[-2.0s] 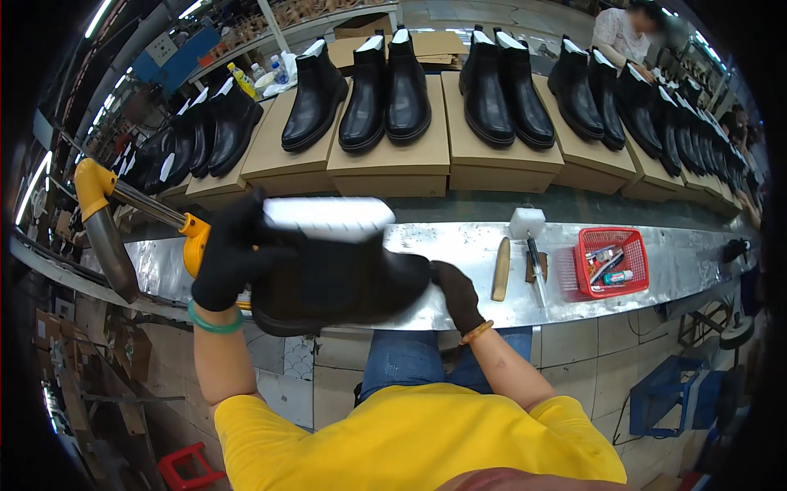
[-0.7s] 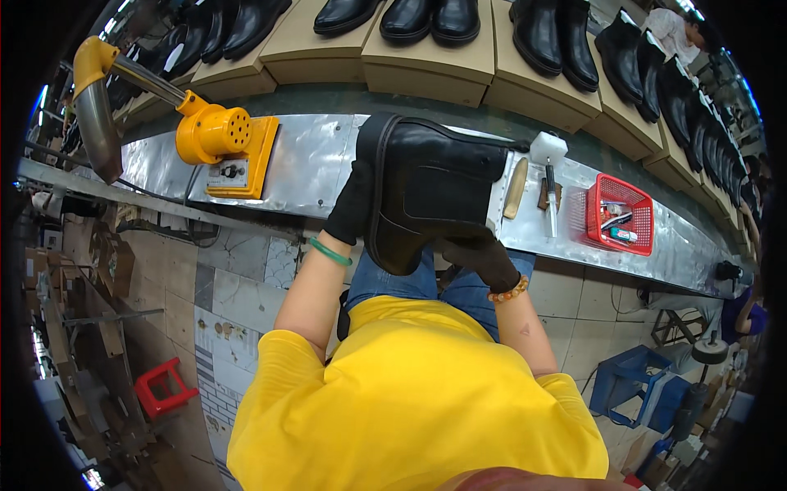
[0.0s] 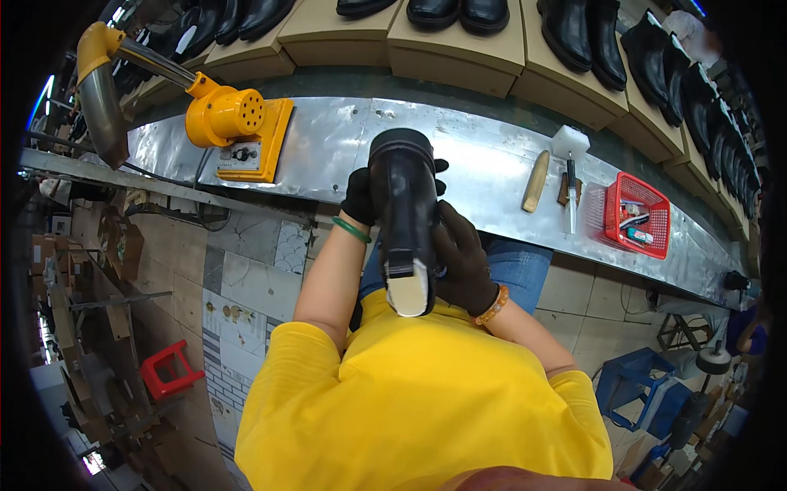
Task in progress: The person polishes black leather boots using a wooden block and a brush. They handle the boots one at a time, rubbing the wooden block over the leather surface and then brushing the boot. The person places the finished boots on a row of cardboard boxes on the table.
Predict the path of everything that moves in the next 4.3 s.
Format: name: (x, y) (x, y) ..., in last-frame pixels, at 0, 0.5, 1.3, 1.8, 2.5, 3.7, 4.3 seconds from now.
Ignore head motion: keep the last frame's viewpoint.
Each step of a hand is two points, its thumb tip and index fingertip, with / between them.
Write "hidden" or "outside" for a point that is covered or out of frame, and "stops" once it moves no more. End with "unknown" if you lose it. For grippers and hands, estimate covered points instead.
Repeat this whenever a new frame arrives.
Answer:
black leather ankle boot: (405, 215) (438, 211) (224, 196) (216, 193) (408, 215) (443, 219) (471, 234)
tapered wooden block: (536, 180) (536, 180) (541, 174) (542, 168) (530, 128) (503, 112) (502, 106)
left hand: (374, 156)/(432, 154) (390, 169)/(411, 154) (170, 200)/(172, 188) (182, 223)/(164, 205) (367, 150)/(443, 152) (412, 154)/(443, 149) (454, 168)/(470, 147)
right hand: (417, 270)/(429, 223) (450, 251)/(457, 216) (523, 189)/(537, 170) (533, 181)/(540, 162) (562, 96)/(537, 105) (498, 74)/(503, 99) (489, 75)/(491, 97)

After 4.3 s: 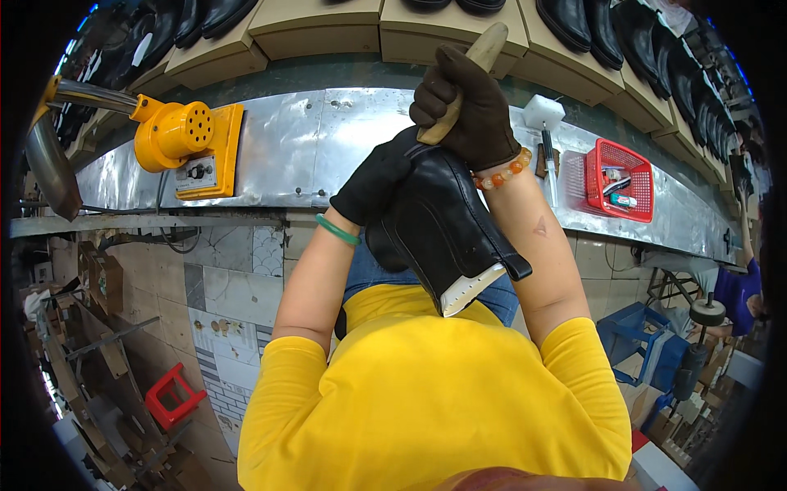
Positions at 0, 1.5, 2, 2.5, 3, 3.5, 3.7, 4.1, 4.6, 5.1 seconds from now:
black leather ankle boot: (443, 227) (377, 183) (373, 177) (412, 160) (454, 152) (419, 141) (417, 135) (426, 130) (414, 127) (382, 133)
tapered wooden block: (462, 83) (507, 199) (493, 203) (528, 183) (573, 178) (540, 183) (517, 203) (508, 221) (495, 222) (446, 204)
left hand: (415, 158)/(431, 130) (332, 159)/(327, 139) (324, 156)/(320, 138) (364, 154)/(357, 132) (312, 166)/(361, 143) (300, 162)/(339, 151) (303, 138)/(342, 136) (326, 107)/(351, 111) (328, 98)/(353, 84) (380, 152)/(347, 128)
right hand: (445, 49)/(449, 74) (488, 185)/(486, 173) (487, 184)/(476, 180) (499, 177)/(499, 149) (549, 157)/(543, 134) (541, 151)/(530, 150) (513, 172)/(504, 180) (502, 190)/(489, 201) (475, 206)/(470, 207) (422, 231)/(431, 202)

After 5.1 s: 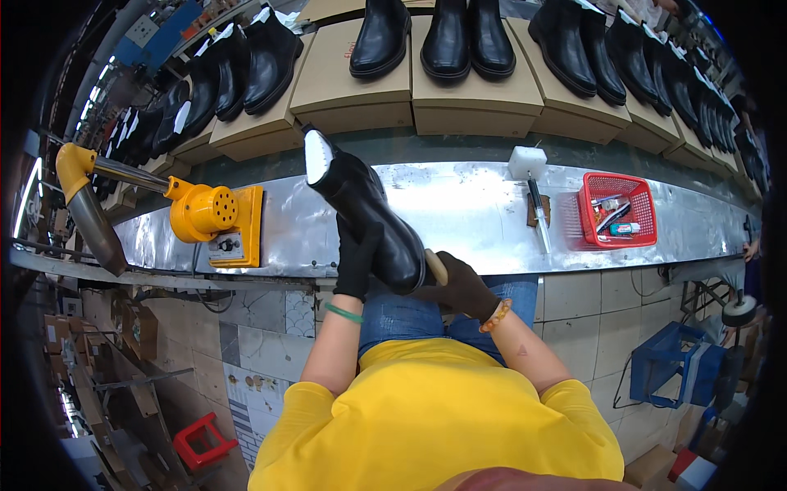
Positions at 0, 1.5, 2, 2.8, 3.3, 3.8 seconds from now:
black leather ankle boot: (366, 215) (329, 63) (345, 43) (363, 29) stops
tapered wooden block: (435, 268) (508, 254) (509, 254) (497, 234) (492, 223) (492, 220)
left hand: (377, 226)/(350, 206) (328, 126)/(300, 100) (363, 96)/(324, 78) (438, 186)/(421, 159) (435, 185)/(420, 161) (431, 185)/(416, 164)
right hand: (419, 294)/(427, 266) (498, 243)/(498, 228) (499, 244)/(498, 230) (483, 224)/(489, 216) (481, 209)/(485, 205) (480, 208)/(486, 204)

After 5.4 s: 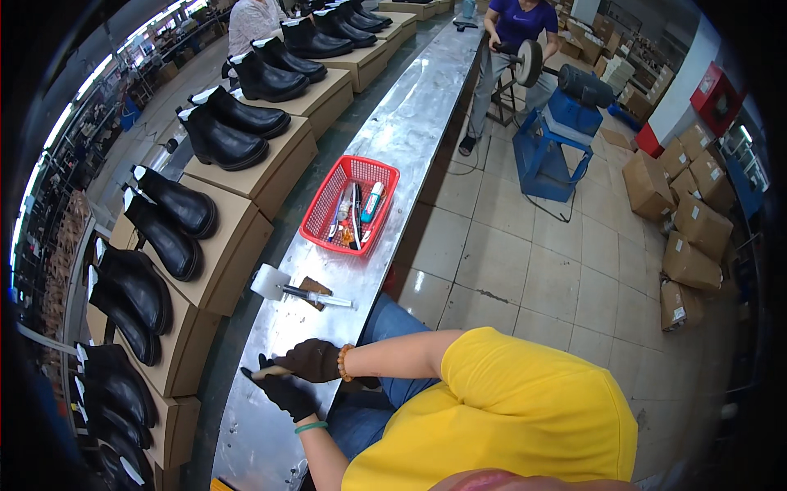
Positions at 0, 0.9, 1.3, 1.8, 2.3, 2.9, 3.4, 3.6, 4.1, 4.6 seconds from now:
tapered wooden block: (273, 371) (271, 356) (265, 357) (258, 359) (259, 366) (261, 368) (257, 363) (257, 375) (256, 373) (256, 382)
left hand: (264, 373)/(245, 365) (245, 344)/(240, 335) (287, 318)/(260, 309) (309, 337)/(283, 323) (316, 355)/(294, 331) (321, 362)/(316, 349) (306, 345)/(294, 325) (305, 345)/(290, 332) (299, 345)/(287, 337) (304, 350)/(288, 344)
right hand: (292, 370)/(281, 363) (292, 383)/(273, 368) (280, 374)/(264, 353) (290, 337)/(271, 328) (315, 351)/(295, 329) (313, 350)/(287, 334) (302, 337)/(279, 327) (270, 370)/(265, 352) (277, 387)/(266, 372) (282, 393)/(269, 378)

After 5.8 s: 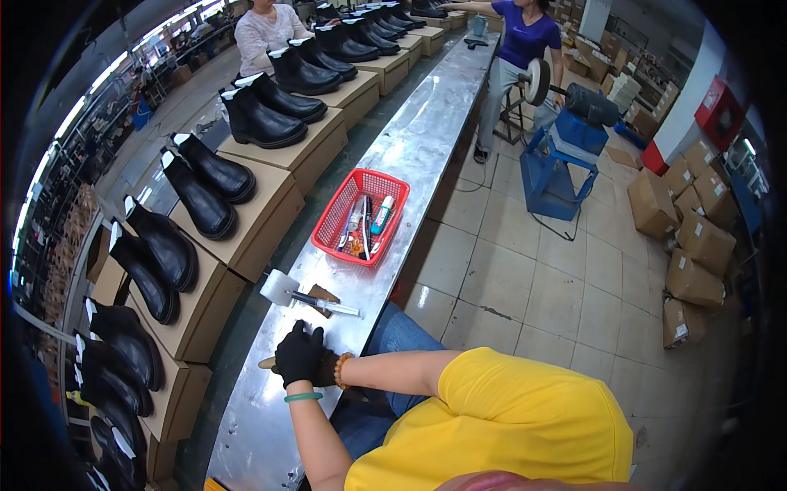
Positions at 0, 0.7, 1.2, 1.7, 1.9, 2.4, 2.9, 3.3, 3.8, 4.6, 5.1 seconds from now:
tapered wooden block: (268, 363) (265, 370) (265, 370) (263, 374) (260, 377) (261, 378) (261, 378) (261, 379) (261, 380) (259, 385) (262, 387)
left hand: (319, 331)/(304, 325) (316, 338)/(301, 333) (317, 339)/(300, 333) (313, 343)/(296, 336) (313, 345)/(294, 337) (312, 347)/(292, 336) (311, 347)/(292, 337) (311, 349)/(290, 338) (309, 351)/(290, 341) (309, 355)/(293, 347) (310, 355)/(295, 349)
right hand: (301, 382)/(288, 369) (292, 385)/(279, 374) (293, 385)/(281, 374) (288, 385)/(276, 373) (287, 390)/(275, 380) (286, 391)/(275, 381) (291, 393)/(279, 382) (293, 394)/(281, 383) (292, 395)/(280, 385) (289, 395)/(275, 382) (287, 397)/(274, 383)

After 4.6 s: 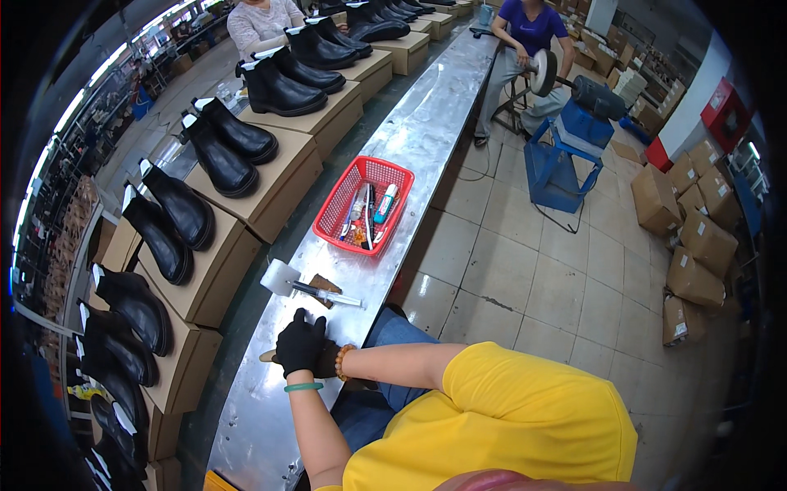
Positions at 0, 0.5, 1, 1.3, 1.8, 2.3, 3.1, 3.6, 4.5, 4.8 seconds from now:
tapered wooden block: (268, 356) (271, 358) (264, 365) (267, 363) (264, 365) (264, 367) (263, 373) stops
left hand: (321, 321)/(305, 315) (323, 321)/(307, 317) (315, 328)/(296, 318) (317, 327)/(293, 314) (312, 330)/(291, 318) (311, 332)/(292, 324) (310, 337)/(292, 329) (308, 340)/(291, 333) stops
right hand: (299, 366)/(285, 353) (297, 368)/(283, 353) (293, 376)/(279, 362) (291, 374)/(278, 359) (291, 377)/(277, 361) (290, 382)/(277, 364) (289, 387)/(276, 367) (286, 388)/(274, 367) (285, 390)/(273, 372) (286, 393)/(274, 375)

